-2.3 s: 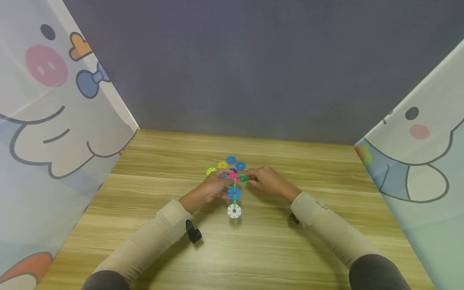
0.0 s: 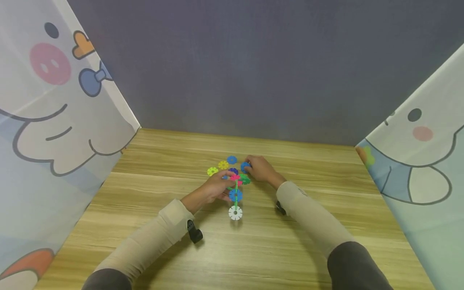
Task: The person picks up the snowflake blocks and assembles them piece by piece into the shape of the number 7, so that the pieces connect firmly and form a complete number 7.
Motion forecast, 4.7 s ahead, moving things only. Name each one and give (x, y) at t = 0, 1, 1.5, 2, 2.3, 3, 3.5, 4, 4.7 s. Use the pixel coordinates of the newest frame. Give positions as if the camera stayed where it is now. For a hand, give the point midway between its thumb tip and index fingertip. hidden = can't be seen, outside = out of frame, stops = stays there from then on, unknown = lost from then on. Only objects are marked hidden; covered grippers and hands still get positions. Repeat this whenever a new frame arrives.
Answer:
light blue snowflake block: (246, 167) (252, 173) (254, 176) (255, 178) stops
right hand: (244, 167) (250, 171) (253, 175) (254, 178) (255, 178) (254, 179) (256, 178) (254, 178) (252, 179)

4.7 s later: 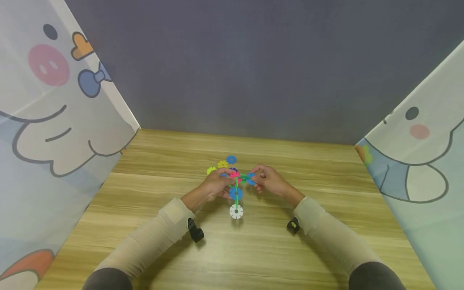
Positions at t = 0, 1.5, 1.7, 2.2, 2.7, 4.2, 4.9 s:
multicolored snowflake block assembly: (236, 193) (230, 202) (230, 201) (230, 200) (229, 198) (229, 194) (233, 194)
light blue snowflake block: (251, 179) (247, 188) (247, 188) (247, 187) (247, 184) (244, 181) (247, 180)
green snowflake block: hidden (240, 178) (240, 179) (245, 175) (250, 173) (253, 178) (255, 178)
right hand: (251, 179) (239, 178) (240, 179) (245, 178) (251, 178) (255, 186) (256, 185)

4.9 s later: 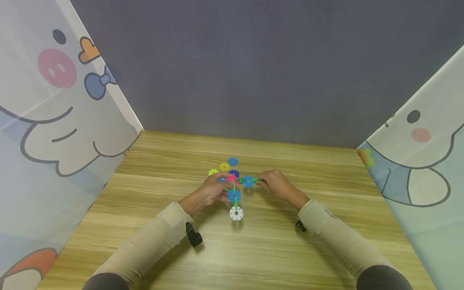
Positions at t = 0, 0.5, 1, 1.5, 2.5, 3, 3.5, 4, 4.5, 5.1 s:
multicolored snowflake block assembly: (234, 196) (231, 195) (230, 194) (223, 199) (220, 204) (215, 206) stops
light blue snowflake block: (249, 182) (247, 182) (247, 183) (241, 182) (237, 187) (232, 190) stops
green snowflake block: (257, 180) (256, 180) (255, 180) (249, 181) (243, 186) (240, 189) stops
left hand: (233, 184) (231, 184) (233, 177) (243, 185) (238, 191) (234, 194) stops
right hand: (257, 186) (259, 188) (257, 188) (249, 186) (245, 191) (243, 180) (235, 176) (234, 177) (236, 178) (238, 182)

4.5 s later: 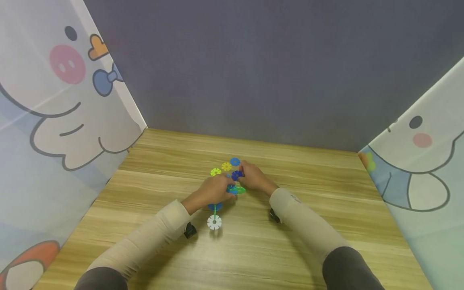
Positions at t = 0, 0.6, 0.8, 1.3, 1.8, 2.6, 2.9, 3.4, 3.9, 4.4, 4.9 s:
multicolored snowflake block assembly: (215, 206) (216, 206) (216, 206) (218, 205) (218, 205) (219, 205) (219, 206) (217, 205) (216, 203) (212, 206) (207, 211)
dark blue snowflake block: (237, 176) (240, 178) (243, 178) (251, 182) (251, 184) (250, 185) (251, 185) (249, 184) (249, 182) (247, 187) (243, 195)
right hand: (238, 178) (240, 182) (244, 182) (249, 182) (250, 185) (249, 187) (250, 188) (248, 186) (248, 184) (246, 181) (237, 179)

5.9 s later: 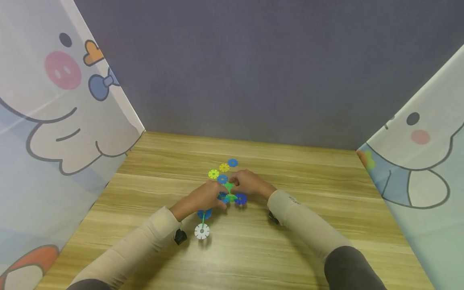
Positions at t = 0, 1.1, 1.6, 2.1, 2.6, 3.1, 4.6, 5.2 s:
dark blue snowflake block: (241, 199) (238, 197) (237, 195) (237, 192) (237, 190) (237, 190) (233, 193) (233, 195)
green snowflake block: (229, 186) (238, 181) (243, 181) (249, 188) (247, 187) (245, 187) (242, 192) (243, 194)
right hand: (229, 191) (239, 186) (247, 188) (251, 196) (249, 195) (247, 195) (241, 176) (235, 169)

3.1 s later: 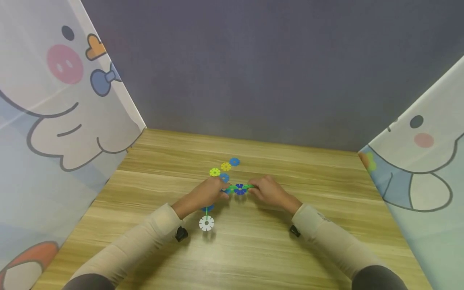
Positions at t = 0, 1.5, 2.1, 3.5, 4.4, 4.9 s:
light blue snowflake block: (235, 162) (235, 162) (235, 162) (233, 162) (242, 166) (244, 175)
right hand: (250, 194) (243, 176) (237, 168) (233, 163) (244, 170) (244, 174)

